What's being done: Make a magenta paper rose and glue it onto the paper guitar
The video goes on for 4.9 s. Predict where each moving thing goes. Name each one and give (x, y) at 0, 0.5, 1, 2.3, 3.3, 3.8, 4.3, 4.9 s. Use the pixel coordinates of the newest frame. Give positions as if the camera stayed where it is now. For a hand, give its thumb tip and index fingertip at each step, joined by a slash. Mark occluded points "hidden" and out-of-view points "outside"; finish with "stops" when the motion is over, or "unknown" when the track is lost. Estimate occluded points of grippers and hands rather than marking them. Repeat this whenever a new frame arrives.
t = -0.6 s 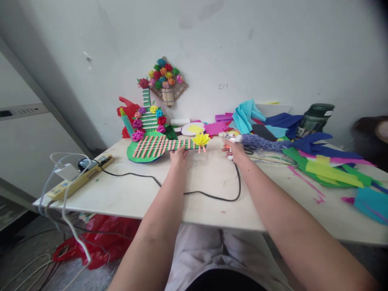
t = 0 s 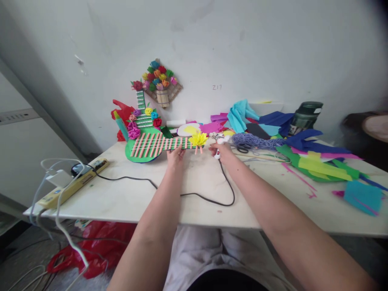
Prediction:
left hand: (182, 146)/(172, 141) (183, 145)/(174, 141) (186, 146)/(178, 142) (187, 146)/(179, 142) (183, 146)/(177, 143) (184, 146)/(176, 141) (187, 145)/(178, 140) (170, 141)/(175, 140)

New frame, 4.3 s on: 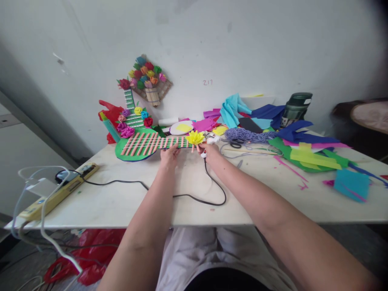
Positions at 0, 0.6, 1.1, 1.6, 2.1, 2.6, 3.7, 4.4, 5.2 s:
white hot glue gun: (209, 139) (212, 137) (217, 136) (223, 135) (225, 129) (207, 144) (204, 151) stops
left hand: (178, 144)/(169, 139) (160, 141)/(166, 140) (160, 138)/(164, 138) (168, 140)/(169, 139) (162, 141)/(162, 139) (161, 142)/(162, 139) (164, 143)/(164, 141) stops
right hand: (198, 145)/(202, 142) (201, 143)/(204, 141) (203, 142)/(206, 140) (206, 140)/(210, 139) (213, 134)/(215, 136) (206, 149)/(207, 145) (207, 134)/(206, 135) (203, 144)/(204, 142) (204, 145)/(203, 144)

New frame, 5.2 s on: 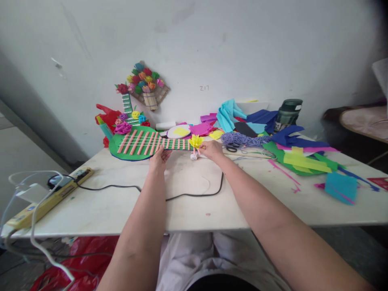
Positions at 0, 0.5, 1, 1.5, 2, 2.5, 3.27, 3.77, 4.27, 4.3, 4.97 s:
green paper guitar with flowers: (155, 144) (154, 144) (154, 144) (155, 143) (156, 143) (155, 143) (156, 143) (157, 142) (159, 141) (159, 141) (163, 141)
right hand: (200, 149)/(200, 148) (198, 147)/(197, 144) (196, 148)/(195, 145) (197, 149)/(198, 148) (198, 149)/(198, 150) (198, 150)/(196, 149) (208, 135)/(208, 138) unknown

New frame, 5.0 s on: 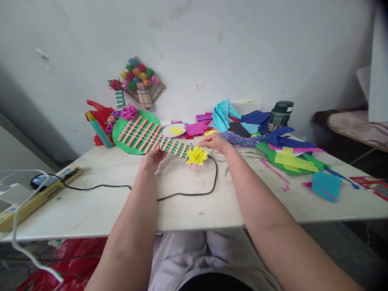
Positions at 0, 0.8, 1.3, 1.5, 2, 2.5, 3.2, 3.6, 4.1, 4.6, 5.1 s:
green paper guitar with flowers: (156, 140) (160, 141) (160, 140) (158, 140) (154, 141) (153, 141) (152, 141) (149, 143) (147, 141) stops
right hand: (198, 145)/(198, 146) (201, 155)/(200, 155) (201, 153)/(199, 154) (199, 145)/(200, 147) (202, 146)/(206, 148) (202, 145)/(202, 148) (200, 144)/(202, 147) (200, 141)/(203, 145) (195, 145)/(197, 149) (193, 149)/(196, 149) (193, 150)/(193, 151)

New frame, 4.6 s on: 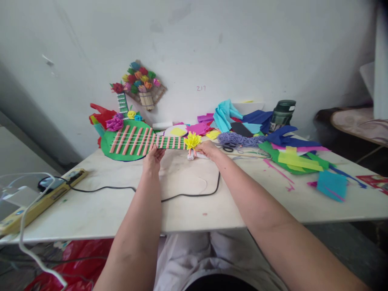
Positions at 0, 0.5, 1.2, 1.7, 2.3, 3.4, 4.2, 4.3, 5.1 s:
green paper guitar with flowers: (149, 142) (150, 142) (144, 146) (157, 144) (164, 142) (174, 136) (181, 137) (180, 139) (172, 139)
left hand: (157, 146)/(157, 144) (157, 145)/(158, 144) (152, 148)/(153, 146) (163, 145)/(164, 144) (170, 145)/(171, 144) (161, 141)/(173, 146) (168, 145)/(175, 147) (166, 146)/(172, 146) (161, 148)/(167, 147)

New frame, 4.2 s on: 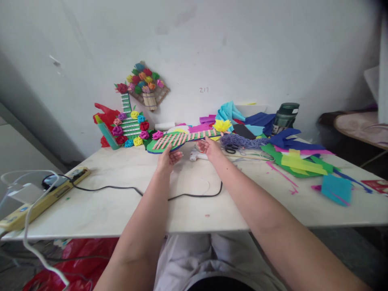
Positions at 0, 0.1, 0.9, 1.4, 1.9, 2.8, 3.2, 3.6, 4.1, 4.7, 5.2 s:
green paper guitar with flowers: (184, 138) (183, 140) (175, 139) (173, 140) (178, 141) (176, 138) (179, 143) stops
white hot glue gun: (199, 156) (199, 156) (198, 155) (201, 150) (200, 146) (214, 133) (200, 142) stops
left hand: (171, 145)/(177, 147) (169, 146)/(175, 147) (164, 148)/(169, 148) (164, 148)/(169, 147) (169, 147)/(175, 148) (167, 147)/(174, 148) (166, 148)/(174, 149) (169, 149)/(176, 151) (178, 153)/(176, 157) (173, 154)/(168, 151) (172, 151)/(168, 150)
right hand: (203, 136)/(204, 139) (201, 137)/(201, 140) (203, 160)/(200, 152) (203, 152)/(204, 151) (200, 153)/(200, 152) (207, 139)/(207, 141) (196, 151)/(200, 154) (193, 154)/(198, 156) (194, 153)/(198, 156) stops

